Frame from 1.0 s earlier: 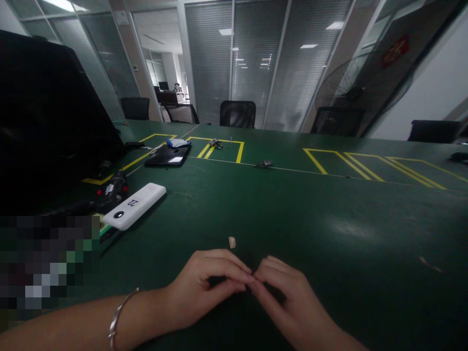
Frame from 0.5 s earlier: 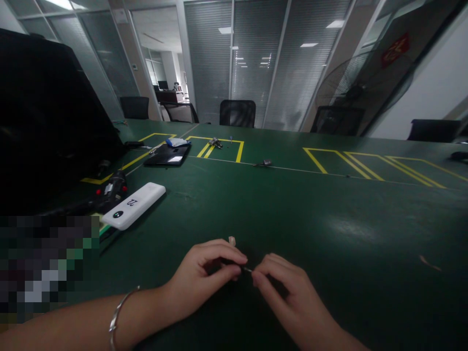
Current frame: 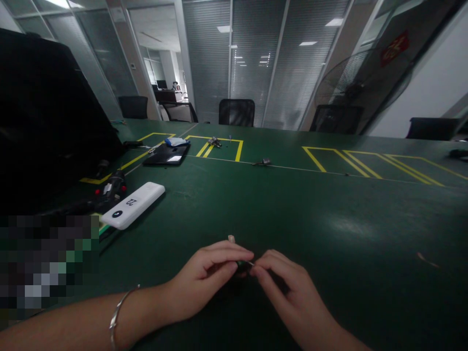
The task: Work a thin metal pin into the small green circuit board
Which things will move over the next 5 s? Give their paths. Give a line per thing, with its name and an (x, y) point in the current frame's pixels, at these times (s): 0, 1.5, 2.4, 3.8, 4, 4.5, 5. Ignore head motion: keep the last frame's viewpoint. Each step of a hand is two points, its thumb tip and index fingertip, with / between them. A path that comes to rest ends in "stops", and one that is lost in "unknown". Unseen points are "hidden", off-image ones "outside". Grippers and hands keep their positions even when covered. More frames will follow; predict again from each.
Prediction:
thin metal pin tool: (252, 263) (250, 267) (250, 269) (254, 258) (253, 258) (251, 267) (261, 279)
small green circuit board: (241, 263) (238, 266) (240, 267) hidden (251, 272) (253, 271) (255, 270)
small black plastic housing: (244, 266) (233, 264) (234, 265) hidden hidden (239, 279) (245, 267)
left hand: (237, 266)/(257, 261) (243, 277)/(242, 265) (244, 279)/(242, 265) (246, 287)/(252, 269) (254, 311)/(243, 272) (240, 297)/(249, 270) (244, 287)/(254, 257)
right hand: (255, 269)/(250, 283) (257, 272)/(250, 282) (256, 272)/(250, 284) (260, 263)/(256, 273) (260, 270)/(254, 268) (260, 280)/(246, 273) (259, 278)/(254, 269)

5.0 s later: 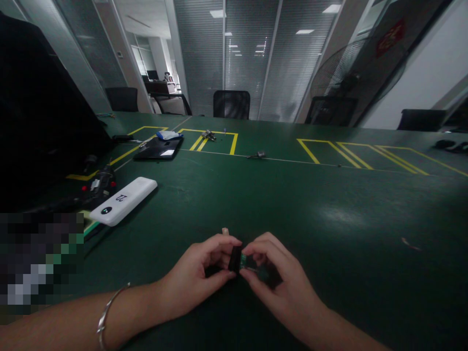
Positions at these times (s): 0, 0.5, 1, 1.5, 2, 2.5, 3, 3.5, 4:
thin metal pin tool: (251, 269) (248, 271) (246, 274) (247, 270) (242, 255) (239, 255) (239, 250) (235, 248) (236, 252)
small green circuit board: (245, 261) (242, 263) (236, 260) (232, 263) (230, 255) (226, 251) (222, 247) (225, 250) (226, 253)
small black plastic housing: (235, 258) (235, 264) (234, 265) (230, 264) (231, 256) (228, 256) (222, 248) (223, 250) (224, 253)
left hand: (234, 278)/(244, 248) (239, 283)/(242, 258) (238, 267)/(242, 252) (233, 275)/(237, 259) (231, 262)/(240, 248) (225, 260)/(238, 254) (229, 257)/(239, 243) (229, 258)/(235, 247) (232, 263)/(236, 250)
right hand: (248, 268)/(244, 260) (247, 274)/(240, 269) (239, 277)/(233, 262) (240, 274)/(234, 264) (247, 263)/(242, 265) (245, 259)/(241, 268) (250, 259)/(234, 251) (250, 259)/(232, 252) (249, 261)/(231, 256)

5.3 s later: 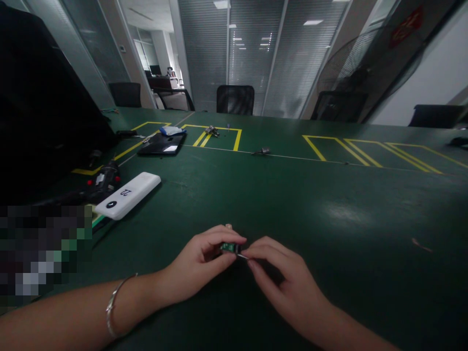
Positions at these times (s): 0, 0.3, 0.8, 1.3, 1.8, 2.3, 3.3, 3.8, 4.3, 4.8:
thin metal pin tool: (243, 256) (246, 250) (244, 254) (246, 248) (244, 249) (245, 248) (245, 251) (252, 242) (250, 243) (247, 248)
left hand: (236, 257)/(249, 244) (236, 255)/(250, 243) (231, 242)/(240, 242) (235, 256)/(243, 244) (234, 257)/(242, 246) (236, 257)/(239, 245) (238, 260)/(242, 249) (238, 263)/(245, 262) (240, 269)/(253, 272) (244, 290)/(239, 260)
right hand: (252, 263)/(238, 260) (254, 258)/(241, 254) (253, 263)/(237, 257) (256, 257)/(241, 248) (258, 258)/(240, 253) (256, 257)/(241, 254) (255, 259)/(240, 257) (259, 250)/(250, 251) (257, 249)/(248, 252) (256, 258)/(244, 253)

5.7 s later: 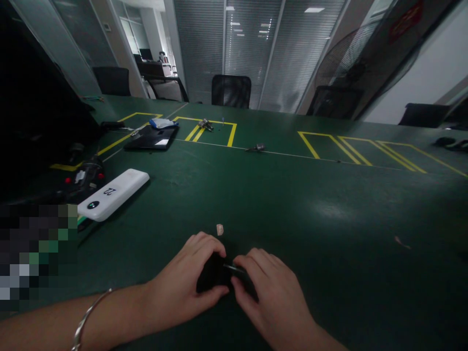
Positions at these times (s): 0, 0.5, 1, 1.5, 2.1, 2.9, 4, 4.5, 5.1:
thin metal pin tool: (233, 268) (237, 263) (236, 251) (263, 249) (288, 263) (282, 270) (281, 269) (274, 262) (262, 245)
small green circuit board: hidden hidden (235, 260) (254, 262) (279, 263) (275, 264) (262, 264) (262, 260) (254, 243)
small black plastic housing: (216, 271) (216, 270) (213, 260) (230, 263) (268, 260) (269, 262) (262, 261) (262, 257) (254, 241)
left hand: (220, 286)/(227, 262) (219, 281)/(224, 258) (218, 274)/(221, 254) (238, 277)/(245, 255) (270, 283)/(278, 252) (275, 290)/(277, 253) (264, 275)/(276, 259) (265, 266)/(277, 254) (254, 244)/(260, 236)
right hand: (241, 276)/(233, 269) (241, 272)/(236, 266) (241, 269)/(239, 262) (264, 264)/(257, 257) (284, 270)/(278, 259) (283, 274)/(276, 265) (288, 280)/(280, 269) (287, 268)/(276, 271) (273, 252)/(262, 252)

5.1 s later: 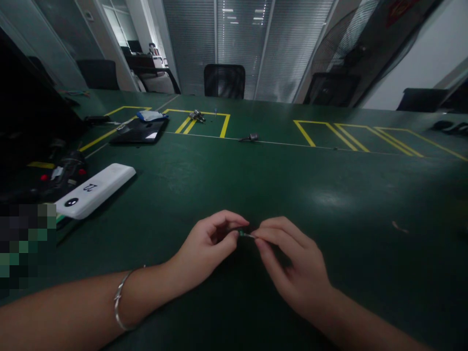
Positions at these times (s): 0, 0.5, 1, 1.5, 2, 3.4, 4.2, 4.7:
small green circuit board: (242, 234) (241, 227) (246, 231) (246, 234) (245, 235) (237, 219) (242, 226) (246, 230)
small black plastic housing: (242, 232) (240, 227) (245, 229) hidden hidden (239, 219) (243, 227) (246, 232)
left hand: (242, 235)/(249, 226) (240, 226)/(249, 224) (244, 230)/(253, 225) (246, 233)/(252, 228) (246, 234)/(253, 228) (242, 223)/(243, 210) (246, 230)/(248, 227) (247, 228)/(249, 227)
right hand: (261, 242)/(250, 243) (259, 233)/(251, 238) stops

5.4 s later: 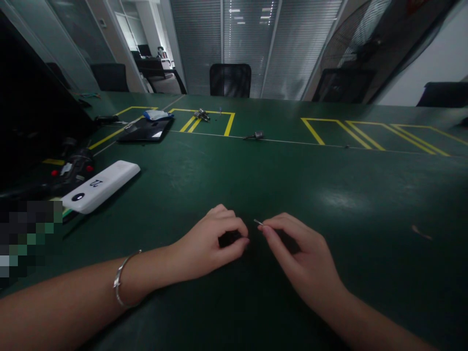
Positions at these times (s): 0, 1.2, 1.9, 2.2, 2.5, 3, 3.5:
thin metal pin tool: (259, 222) (244, 247) hidden hidden hidden (260, 239) (261, 238)
small green circuit board: hidden hidden (255, 234) (254, 238) (253, 240) (252, 239) (245, 233)
small black plastic housing: hidden (231, 246) (247, 235) stops
left hand: (248, 242)/(245, 246) (240, 263)/(236, 243) (252, 258)/(259, 225) (254, 262)/(256, 229) (255, 259)/(255, 229) (252, 246)/(257, 227) (245, 245)/(255, 226)
right hand: (265, 230)/(259, 235) (254, 259)/(243, 253) (261, 242)/(256, 234) (260, 246)/(255, 239) (259, 246)/(252, 238) (256, 246)/(251, 238) (266, 247)/(257, 237)

